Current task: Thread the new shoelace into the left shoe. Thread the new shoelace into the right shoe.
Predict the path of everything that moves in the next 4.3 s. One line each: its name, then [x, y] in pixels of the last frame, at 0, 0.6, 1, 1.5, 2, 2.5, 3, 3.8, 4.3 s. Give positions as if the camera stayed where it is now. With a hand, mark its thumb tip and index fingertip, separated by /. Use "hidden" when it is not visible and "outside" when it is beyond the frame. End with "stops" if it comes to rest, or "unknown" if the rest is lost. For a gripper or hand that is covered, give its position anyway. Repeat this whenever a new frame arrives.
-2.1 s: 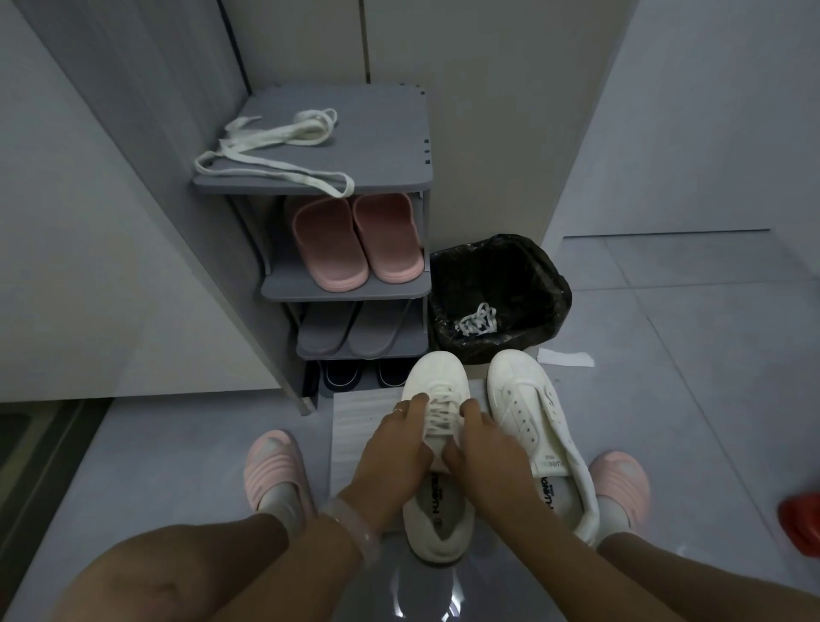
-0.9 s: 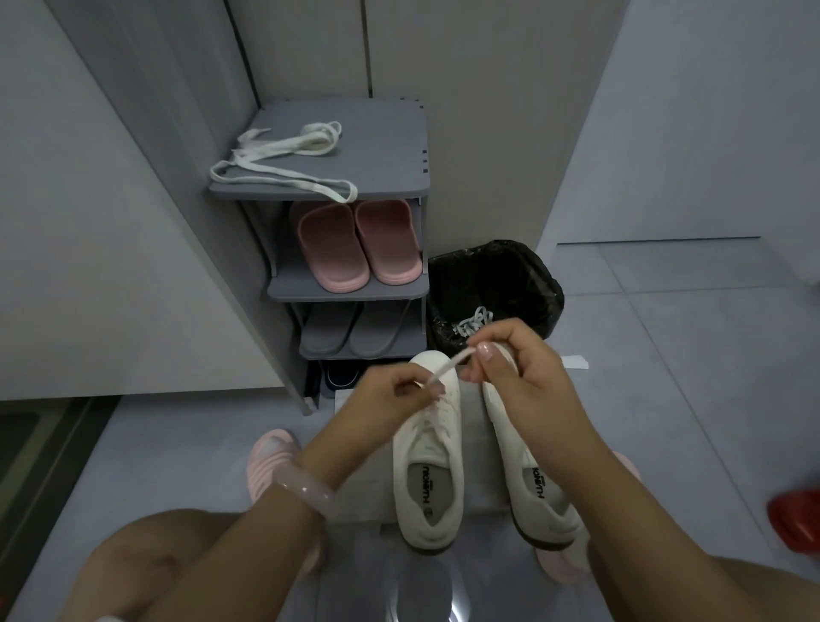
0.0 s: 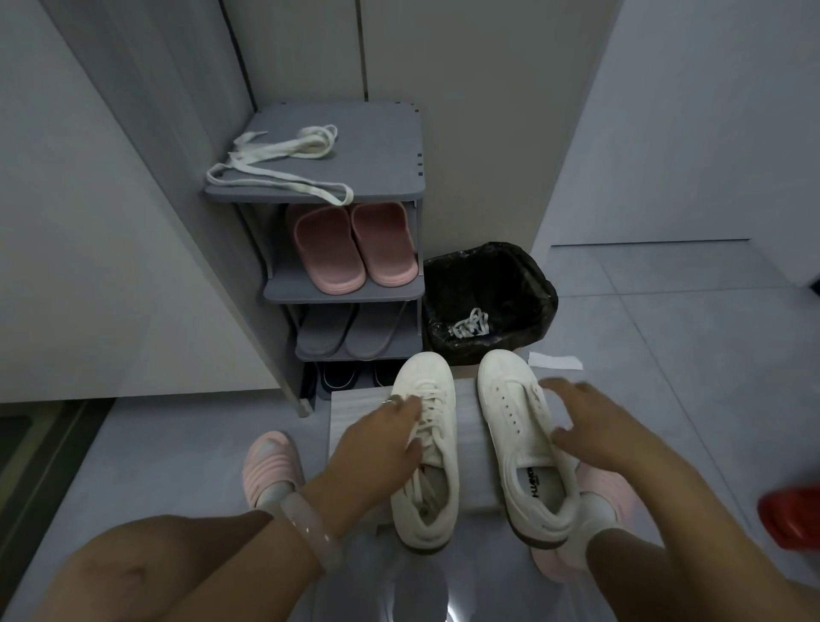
white sneaker (left foot): [425, 449] [355, 431] [352, 446] [341, 439] [351, 438] stops
white sneaker (right foot): [525, 449] [469, 443] [469, 447] [470, 453] stops
white shoelace: [427, 433] [350, 417] [345, 431] [322, 424] [323, 416] stops
white shoelace: [278, 159] [278, 159] [278, 159] [274, 159] [323, 220] [428, 411] [454, 370] [483, 370] [484, 327]
left hand: [420, 435]/[422, 406] [331, 426]/[331, 389] [338, 456]/[329, 409] [332, 359]/[342, 328] [254, 261]/[303, 259] [451, 417]/[445, 448] [433, 349]/[468, 327] [422, 426]/[417, 437] [455, 321]/[452, 287]
right hand: [550, 425]/[534, 376] [498, 430]/[497, 424] [491, 436]/[491, 417] [320, 202]/[316, 167] [334, 393]/[324, 387] [443, 359]/[399, 390] [450, 371]/[442, 371] [556, 263]/[550, 270] [521, 278]/[495, 282]

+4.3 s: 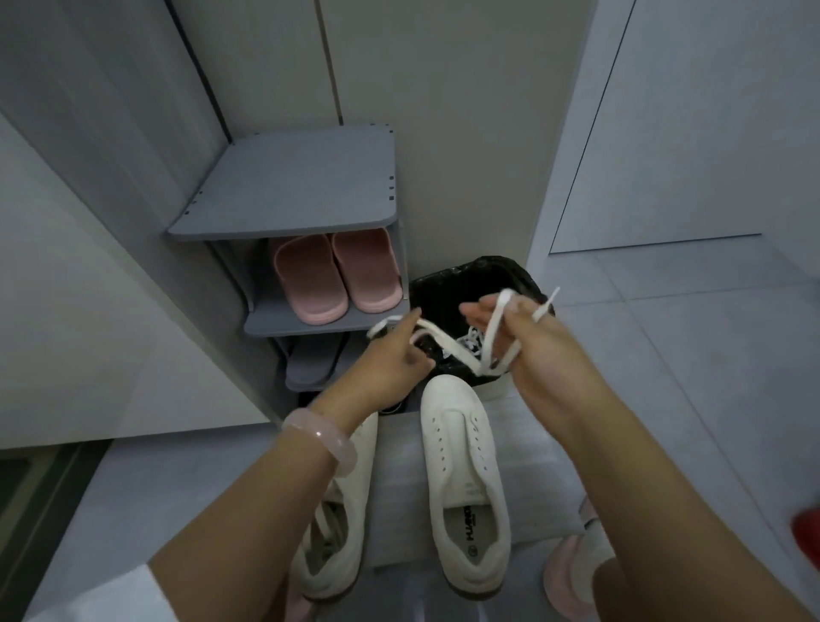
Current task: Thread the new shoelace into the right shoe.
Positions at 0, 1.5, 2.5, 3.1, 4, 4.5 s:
white sneaker (right foot): [463, 483] [453, 510] stops
white shoelace: [468, 355] [405, 393] [488, 410] [443, 428] [458, 413] [488, 436]
left hand: [434, 352]/[431, 315] [440, 455]/[426, 466] [415, 406]/[430, 384] [423, 415]/[435, 388] [441, 408]/[438, 419] [407, 431]/[415, 421]
right hand: [497, 306]/[469, 313] [447, 492]/[469, 447] [491, 397]/[499, 399] [447, 396]/[441, 414] [455, 396]/[437, 393] [497, 394]/[489, 404]

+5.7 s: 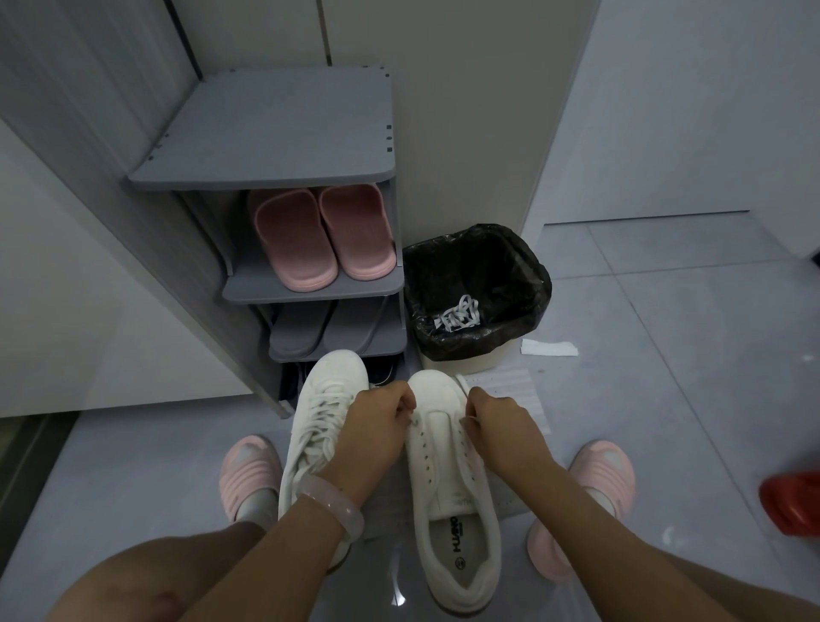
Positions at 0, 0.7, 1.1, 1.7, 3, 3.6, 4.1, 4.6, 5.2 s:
white shoelace: [463, 385] [463, 385] [462, 383] [470, 386] [463, 381] [424, 425] [437, 419] [424, 400] [412, 405]
left hand: [403, 408]/[411, 406] [407, 415]/[417, 417] [412, 415]/[408, 422] [415, 428]/[420, 406] [442, 444]/[422, 422] [411, 436]/[417, 420] [433, 413]/[438, 403] [425, 397]/[438, 403] [410, 402]/[426, 401]
right hand: [463, 409]/[471, 411] [463, 410]/[472, 416] [466, 407]/[473, 417] [461, 425]/[469, 440] [433, 425]/[427, 406] [425, 415]/[425, 410] [441, 406]/[432, 409] [456, 439]/[433, 432] [426, 436]/[419, 413]

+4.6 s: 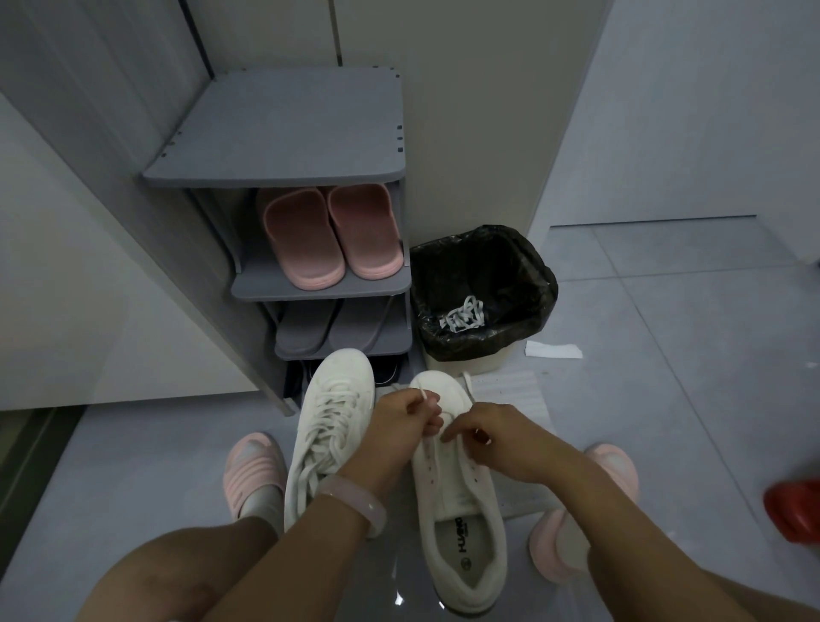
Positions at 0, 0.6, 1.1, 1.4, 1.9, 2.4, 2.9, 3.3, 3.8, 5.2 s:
white shoelace: [430, 400] [418, 405] [443, 393] [446, 395] [447, 391] [452, 403] [464, 361] [456, 428] [449, 413] [511, 331]
left hand: [431, 397]/[444, 403] [416, 401]/[432, 401] [436, 395]/[449, 401] [437, 396]/[452, 405] [442, 396]/[453, 410] [466, 457]/[471, 454] [464, 429]/[463, 436] [447, 425]/[457, 420] [452, 451]/[443, 424] [462, 407]/[458, 417]
right hand: [462, 439]/[439, 431] [432, 435]/[424, 412] [448, 395]/[445, 405] [448, 394]/[445, 398] [446, 391]/[436, 397] [458, 381]/[443, 402] [474, 340]/[456, 354] [443, 429]/[436, 434] [442, 411]/[447, 435] [554, 295]/[539, 276]

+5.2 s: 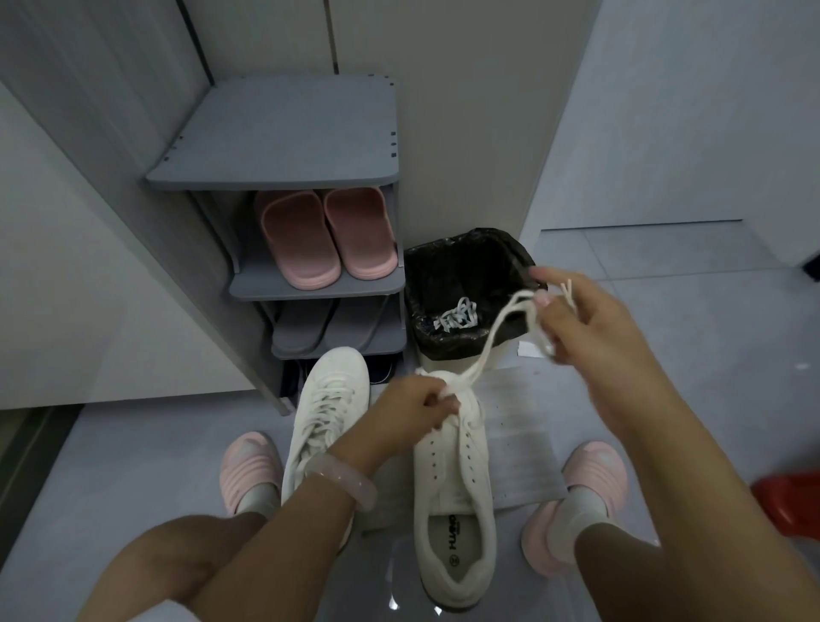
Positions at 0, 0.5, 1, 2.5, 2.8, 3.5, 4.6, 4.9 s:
white shoelace: [500, 327] [456, 420] [439, 408] [460, 380] [456, 378] [493, 436] [451, 414] [454, 443]
left hand: [454, 402]/[450, 411] [439, 389]/[449, 375] [452, 468]/[462, 452] [429, 448]/[445, 439] [466, 482]/[475, 444] [442, 407]/[453, 406] [454, 475]/[472, 450] [443, 466]/[454, 458]
right hand: [538, 292]/[525, 274] [441, 410]/[440, 415] [444, 390]/[443, 400] [469, 367]/[483, 403] [476, 353]/[478, 389] [516, 442]/[491, 422] [453, 405]/[447, 424] [450, 477]/[435, 471]

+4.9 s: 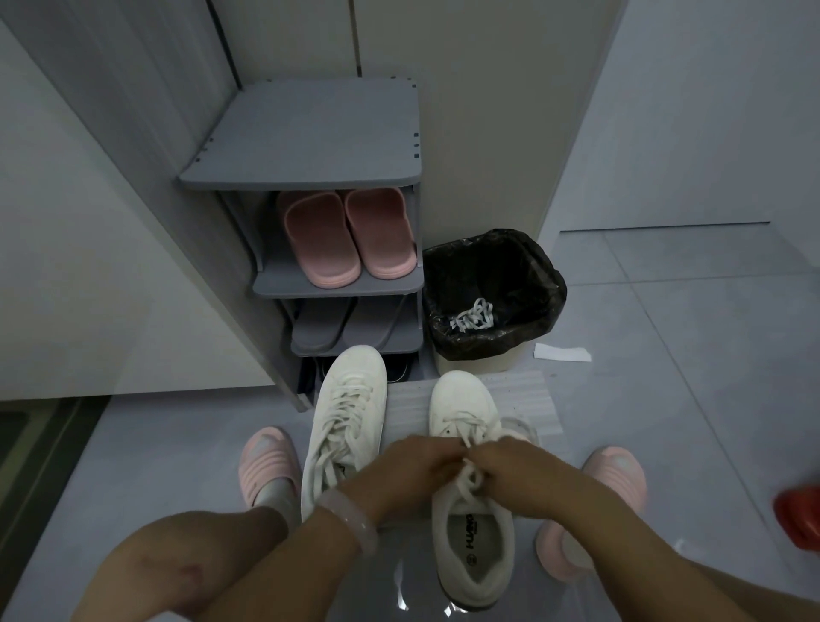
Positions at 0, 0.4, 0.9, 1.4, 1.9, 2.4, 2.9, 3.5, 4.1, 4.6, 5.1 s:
white shoelace: [471, 442] [498, 447] [478, 468] [462, 465] [455, 420] [472, 463] [485, 465] [501, 408] [475, 340] [467, 410] [513, 359]
left hand: [460, 465]/[472, 458] [448, 410]/[452, 398] [453, 397]/[455, 403] [450, 405]/[443, 408] [444, 408]/[452, 407] [456, 438]/[438, 432] [429, 457]/[429, 457] [482, 425]/[470, 421] [475, 321]/[504, 325] [284, 273]/[296, 269] [491, 371]/[500, 400]
right hand: [467, 476]/[452, 470] [512, 392]/[508, 388] [478, 417]/[475, 407] [456, 425]/[468, 424] [469, 423]/[464, 421] [469, 424]/[477, 435] [473, 433]/[483, 443] [493, 365]/[483, 393] [450, 391]/[440, 382] [652, 261]/[624, 274] [578, 298]/[563, 291]

